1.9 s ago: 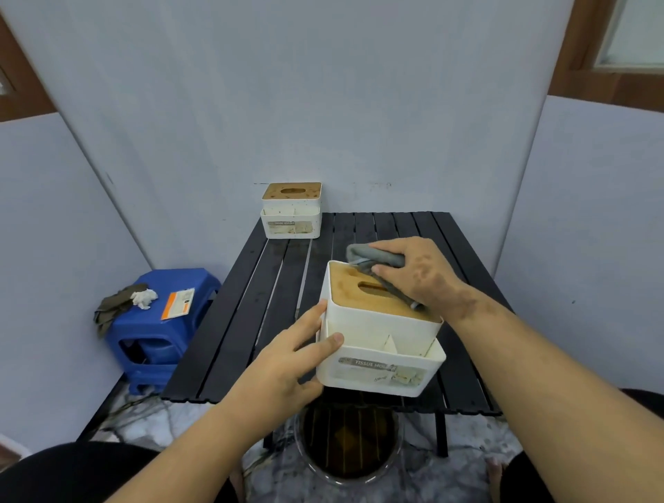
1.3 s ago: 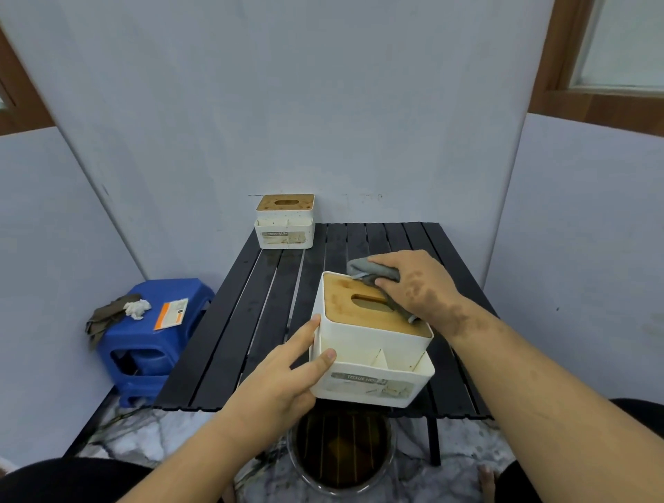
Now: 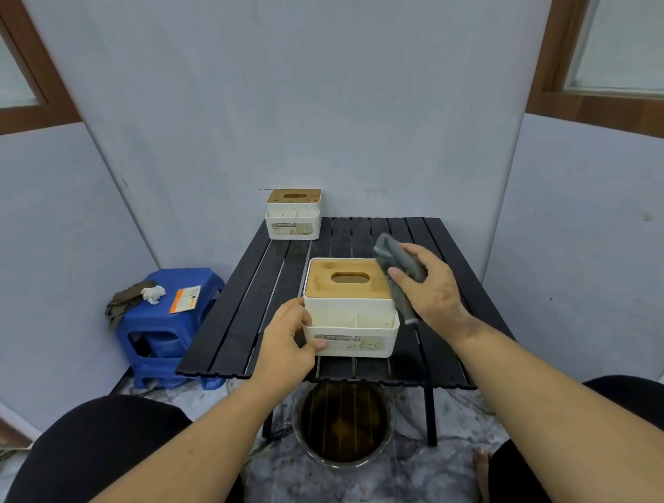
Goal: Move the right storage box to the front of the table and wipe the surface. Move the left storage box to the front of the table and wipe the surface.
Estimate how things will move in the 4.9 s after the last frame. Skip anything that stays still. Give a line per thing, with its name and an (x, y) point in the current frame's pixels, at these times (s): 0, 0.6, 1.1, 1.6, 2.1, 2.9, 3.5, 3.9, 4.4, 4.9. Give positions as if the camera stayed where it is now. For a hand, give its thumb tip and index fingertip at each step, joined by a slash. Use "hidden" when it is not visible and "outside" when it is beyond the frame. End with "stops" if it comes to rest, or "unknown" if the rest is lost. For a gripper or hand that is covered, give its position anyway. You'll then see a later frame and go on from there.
white storage box with wooden lid: (351, 308) (350, 305) (351, 305) (354, 297) (376, 222) (381, 213) stops
white storage box with wooden lid: (294, 214) (294, 214) (294, 214) (294, 214) (294, 214) (294, 214) (293, 214) (287, 215) (345, 239) (355, 296)
gray cleaning cloth: (397, 264) (380, 301) (418, 314) (408, 324) (417, 235) (422, 221) (326, 215) (317, 217) (394, 244) (412, 310)
left hand: (322, 342)/(312, 330) (324, 336)/(311, 330) (324, 333)/(311, 326) (332, 317)/(314, 271) (361, 231)/(346, 205) (366, 216)/(347, 200) (277, 222)/(259, 206) (276, 227)/(264, 212) (326, 265)/(311, 243) (333, 324)/(319, 292)
right hand: (391, 272)/(393, 247) (392, 309)/(369, 305) (415, 316)/(408, 298) (375, 335)/(391, 292) (394, 242)/(404, 216) (409, 225)/(416, 200) (313, 219)/(319, 200) (303, 226)/(309, 205) (371, 264)/(379, 218) (391, 329)/(397, 276)

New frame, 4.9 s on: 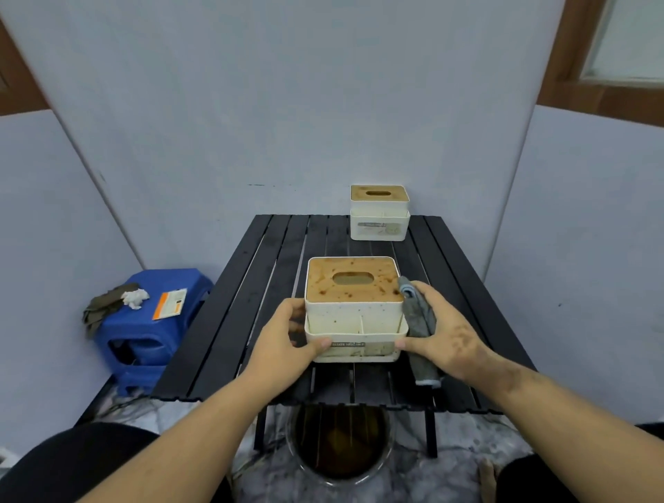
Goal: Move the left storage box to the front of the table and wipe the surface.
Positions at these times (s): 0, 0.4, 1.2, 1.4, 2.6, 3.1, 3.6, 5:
gray cleaning cloth: (419, 327) (420, 274) (366, 287) (321, 287) (336, 258) (382, 292) (318, 291) (303, 271)
left hand: (331, 341)/(315, 306) (318, 335)/(310, 336) (324, 331)/(311, 333) (323, 332)/(311, 332) (333, 330)/(310, 333) stops
right hand: (396, 348)/(402, 288) (416, 296)/(413, 256) (381, 291)/(356, 280) (343, 294)/(313, 286) (345, 255)/(323, 250) (401, 299)/(376, 289) (328, 300)/(307, 281) (311, 269)/(292, 266)

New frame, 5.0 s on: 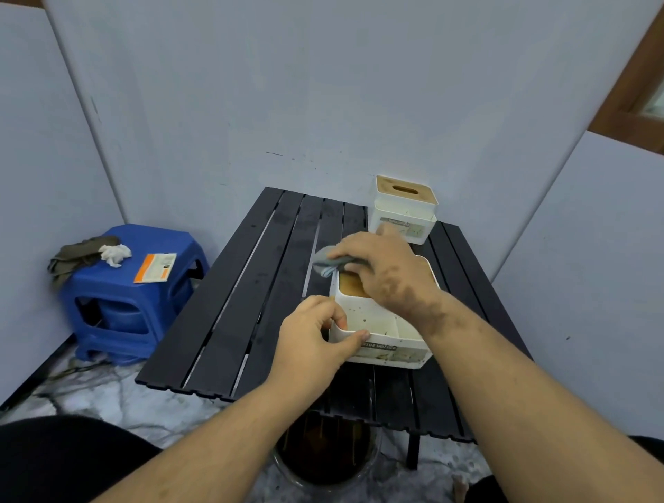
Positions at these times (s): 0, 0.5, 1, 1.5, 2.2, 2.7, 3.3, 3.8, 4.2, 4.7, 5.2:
white storage box with wooden lid: (384, 311) (389, 314) (391, 311) (394, 317) (393, 315) (380, 286) (380, 285) (394, 279) (391, 274) (393, 273) (398, 276)
gray cleaning cloth: (336, 262) (355, 256) (426, 303) (378, 288) (471, 333) (475, 345) (464, 345) (439, 278) (436, 268) (438, 266) (448, 279)
left hand: (367, 334)/(342, 334) (370, 336)/(344, 337) (373, 337)/(346, 337) (367, 342)/(342, 341) (343, 320)/(344, 324) (356, 229)/(367, 228) (402, 216)/(409, 215) (386, 288)/(383, 245) (383, 286)/(378, 247) (386, 285)/(378, 251) (390, 287)/(383, 255)
right hand: (346, 262)/(325, 255) (374, 252)/(347, 246) (447, 308)/(416, 298) (397, 286)/(362, 275) (448, 333)/(460, 297) (446, 325)/(457, 298) (439, 338)/(438, 312) (432, 293)/(420, 264) (429, 276)/(419, 255) (417, 282)/(420, 253) (428, 300)/(434, 271)

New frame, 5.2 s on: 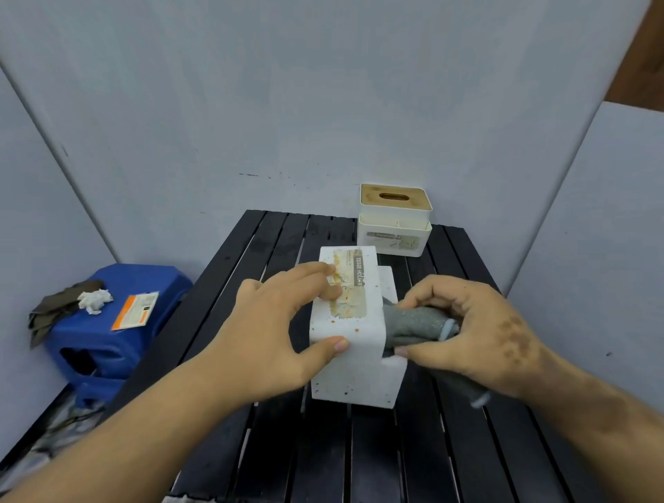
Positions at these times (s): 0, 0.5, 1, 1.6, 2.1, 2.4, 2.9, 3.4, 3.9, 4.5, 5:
gray cleaning cloth: (420, 328) (414, 315) (415, 277) (418, 270) (405, 270) (413, 270) (440, 341) (425, 315) (451, 375) (400, 262) (420, 278)
left hand: (344, 346)/(340, 298) (345, 348)/(342, 298) (346, 356)/(347, 302) (343, 360)/(350, 294) (352, 361)/(358, 297) (353, 361)/(354, 298) (353, 359)/(347, 299) (355, 356)/(349, 299) (355, 357)/(350, 295) (354, 354)/(351, 298) (357, 371)/(310, 299)
right hand: (397, 356)/(401, 319) (390, 333)/(406, 307) (397, 295)/(401, 271) (401, 282)/(415, 258) (387, 284)/(406, 263) (396, 285)/(417, 265) (430, 356)/(432, 325) (402, 331)/(418, 308) (435, 404)/(450, 365) (388, 272)/(403, 246) (407, 283)/(401, 244)

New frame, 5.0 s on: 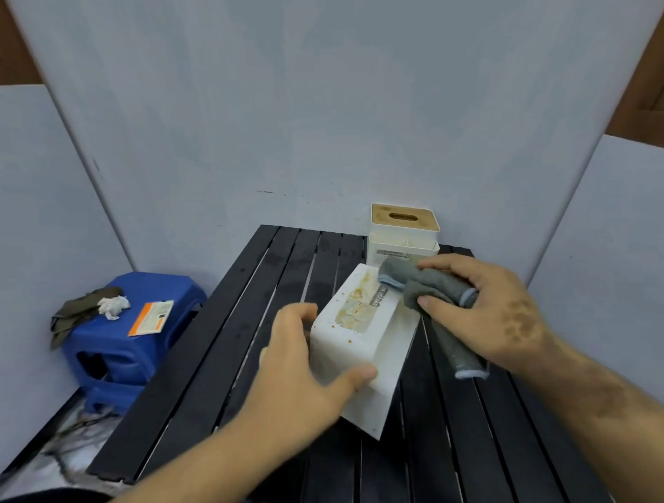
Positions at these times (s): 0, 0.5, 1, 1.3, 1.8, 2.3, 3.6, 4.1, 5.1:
white storage box with wooden lid: (365, 345) (359, 342) (370, 349) (375, 352) (379, 349) (375, 353) (387, 350) (390, 355) (403, 361)
gray cleaning cloth: (431, 296) (360, 312) (366, 300) (373, 333) (392, 300) (363, 300) (418, 296) (404, 281) (414, 286)
left hand: (372, 380)/(328, 311) (383, 372)/(333, 327) (386, 373)/(347, 332) (387, 380)/(349, 336) (395, 375)/(352, 330) (392, 378)/(354, 329) (384, 379)/(349, 332) (384, 380)/(354, 332) (398, 389)/(366, 337)
right hand: (418, 300)/(413, 263) (378, 333)/(345, 321) (388, 312)/(351, 297) (401, 351)/(360, 339) (419, 312)/(383, 296) (383, 317)/(348, 306) (463, 310)/(414, 305) (432, 289)/(386, 276) (438, 286)/(405, 288)

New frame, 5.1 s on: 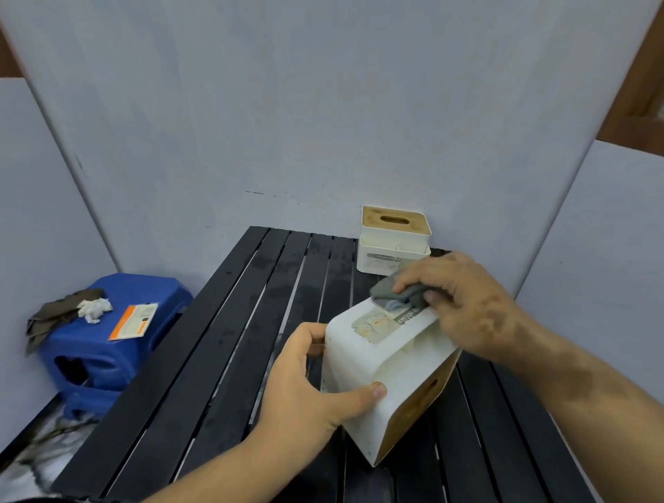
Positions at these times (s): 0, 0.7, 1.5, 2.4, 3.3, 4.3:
white storage box with wooden lid: (389, 371) (385, 364) (378, 362) (388, 368) (403, 361) (351, 327)
gray cleaning cloth: (402, 292) (410, 302) (376, 332) (481, 423) (489, 379) (390, 321)
left hand: (383, 401)/(351, 345) (386, 394)/(346, 345) (390, 393)/(347, 350) (308, 327)/(398, 315) (332, 340)/(396, 299) (337, 376)/(321, 297)
right hand: (427, 292)/(393, 295) (459, 317)/(408, 310) (427, 346)/(375, 346) (474, 401)/(446, 389) (489, 365)/(473, 337) (416, 354)/(384, 327)

